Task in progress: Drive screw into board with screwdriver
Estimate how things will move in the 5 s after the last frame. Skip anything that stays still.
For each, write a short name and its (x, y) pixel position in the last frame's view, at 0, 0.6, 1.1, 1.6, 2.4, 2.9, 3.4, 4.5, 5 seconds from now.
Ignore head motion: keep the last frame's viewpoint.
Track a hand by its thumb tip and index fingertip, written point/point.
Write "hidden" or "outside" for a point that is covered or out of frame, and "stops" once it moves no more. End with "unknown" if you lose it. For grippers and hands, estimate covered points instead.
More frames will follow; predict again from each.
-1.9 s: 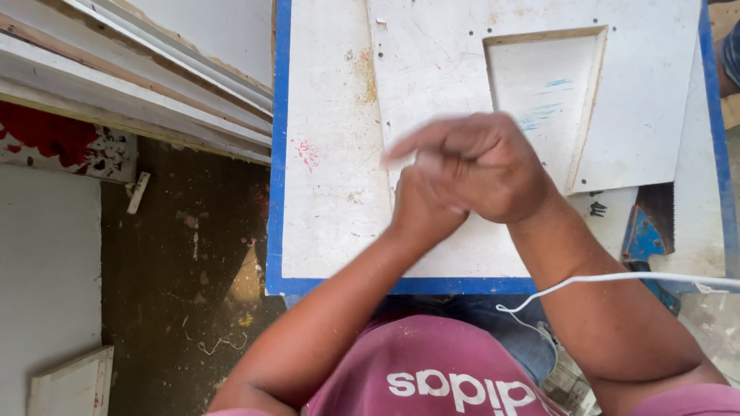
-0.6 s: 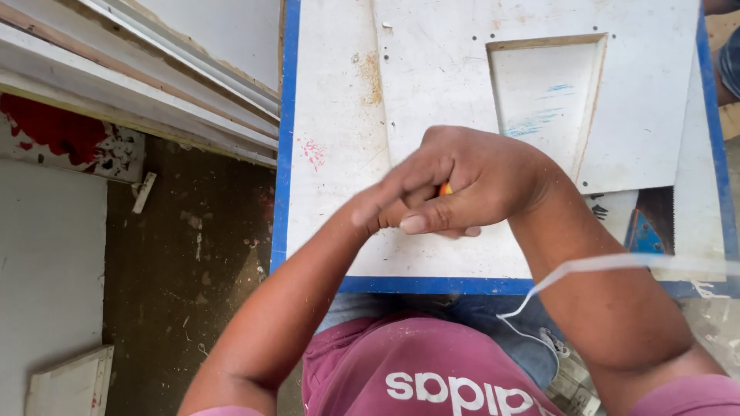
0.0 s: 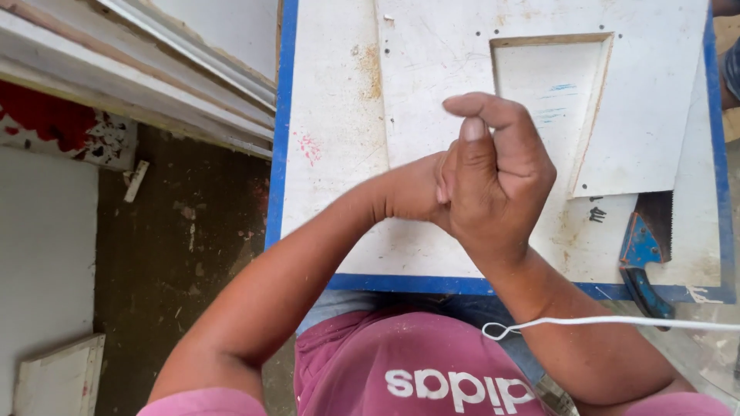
orange and yellow screwdriver: hidden hidden (460, 196) hidden hidden (523, 169) (621, 253) (616, 198) (585, 189)
left hand: (472, 223)/(456, 203) (461, 178)/(473, 182) (448, 183)/(465, 191) (442, 203)/(462, 191) (463, 190)/(476, 157) (427, 198)/(455, 162) (409, 179)/(409, 175) (534, 193)/(551, 163) (564, 194)/(565, 188)
right hand: (471, 118)/(444, 110) (391, 196)/(356, 191) (419, 226)/(377, 205) (459, 124)/(425, 119) (445, 131)/(419, 128) (586, 115)/(598, 75) (733, 226)/(727, 213) (694, 150)/(680, 135) (665, 134)/(647, 118)

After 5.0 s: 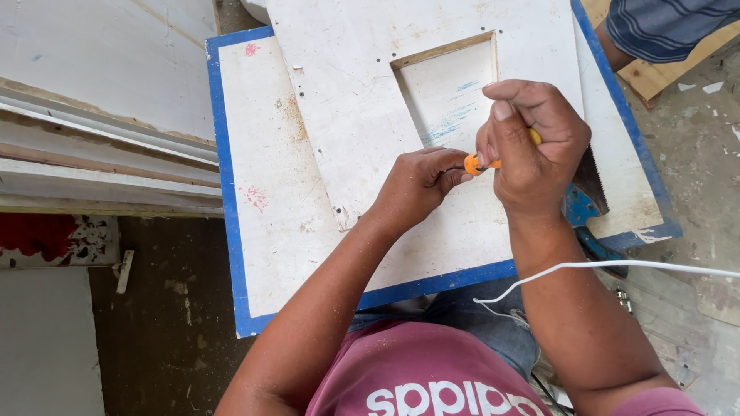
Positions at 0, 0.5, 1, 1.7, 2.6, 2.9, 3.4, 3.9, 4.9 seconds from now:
orange and yellow screwdriver: (476, 164) (471, 163) (463, 165) (466, 162) (482, 160) (479, 138) (479, 151) (476, 154) (468, 161)
left hand: (472, 173)/(472, 168) (467, 174)/(470, 166) (460, 174)/(451, 179) (482, 184)/(467, 176) (477, 218)/(475, 204) (482, 170)/(473, 173) (477, 206)/(484, 179) (469, 178)/(460, 162) (489, 188)/(491, 163)
right hand: (499, 103)/(487, 94) (484, 101)/(471, 93) (471, 131)/(442, 108) (499, 84)/(477, 76) (438, 151)/(416, 144) (429, 147)/(398, 138) (426, 162)/(394, 150) (442, 117)/(427, 109) (462, 88)/(444, 80)

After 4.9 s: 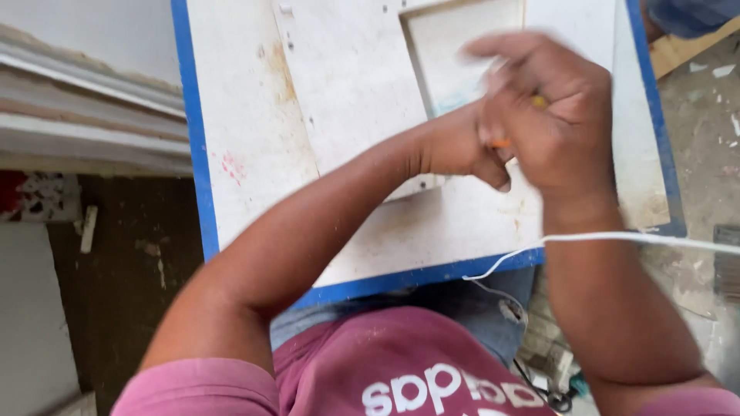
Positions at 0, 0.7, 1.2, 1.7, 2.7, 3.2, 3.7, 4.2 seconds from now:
orange and yellow screwdriver: (501, 142) (494, 151) hidden hidden hidden (517, 114) hidden hidden
left hand: (512, 172)/(519, 144) (508, 183)/(513, 162) (487, 141)/(476, 154) (509, 143)/(505, 139) (473, 140)/(472, 158) (502, 183)/(486, 171) (505, 171)/(471, 175) (513, 144)/(490, 145)
right hand: (526, 52)/(498, 38) (531, 73)/(508, 52) (442, 112)/(426, 112) (448, 96)/(414, 78) (421, 137)/(390, 128) (458, 137)/(421, 124) (476, 89)/(453, 93) (439, 94)/(409, 86)

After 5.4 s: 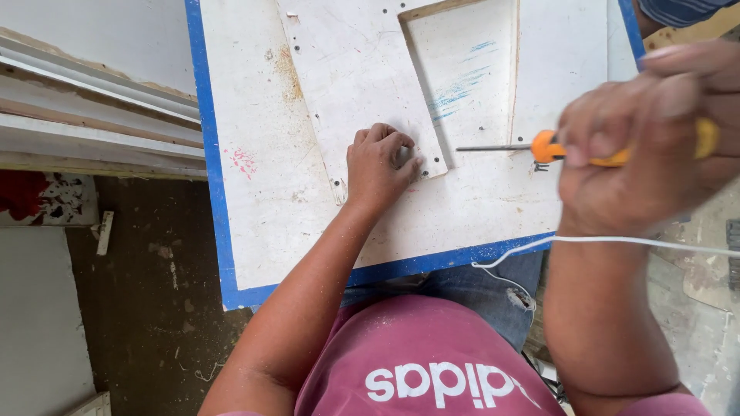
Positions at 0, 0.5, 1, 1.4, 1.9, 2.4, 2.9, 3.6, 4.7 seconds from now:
orange and yellow screwdriver: (553, 147) (484, 148) (476, 144) (464, 148) (451, 125) (482, 120) (463, 139) (489, 143) (459, 114)
left hand: (419, 160)/(412, 148) (421, 170)/(413, 150) (420, 169)/(414, 150) (419, 170)/(413, 151) (409, 171)/(409, 154) (490, 161)/(476, 163) (472, 142)/(478, 149) (482, 196)/(473, 184) (462, 149)/(459, 160)
right hand: (683, 83)/(658, 71) (520, 88)/(504, 85) (510, 73)/(492, 81) (495, 102)/(474, 103) (433, 148)/(397, 121) (439, 138)/(423, 109) (414, 170)/(378, 160) (445, 177)/(397, 156) (407, 133)/(377, 127)

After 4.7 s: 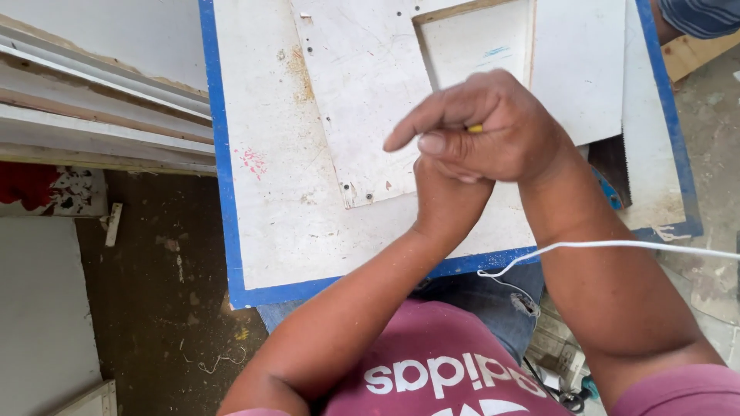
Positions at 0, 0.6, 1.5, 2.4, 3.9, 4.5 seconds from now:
orange and yellow screwdriver: (474, 128) (498, 138) (486, 123) hidden (484, 155) hidden
left hand: (474, 161)/(471, 172) (499, 168)/(499, 157) (480, 145)/(484, 146) (479, 145)/(474, 166) (482, 201)/(481, 190) (494, 168)/(485, 161)
right hand: (422, 149)/(392, 142) (468, 178)/(409, 156) (434, 143)/(396, 133) (429, 148)/(392, 142) (433, 174)/(399, 148) (468, 122)/(441, 119)

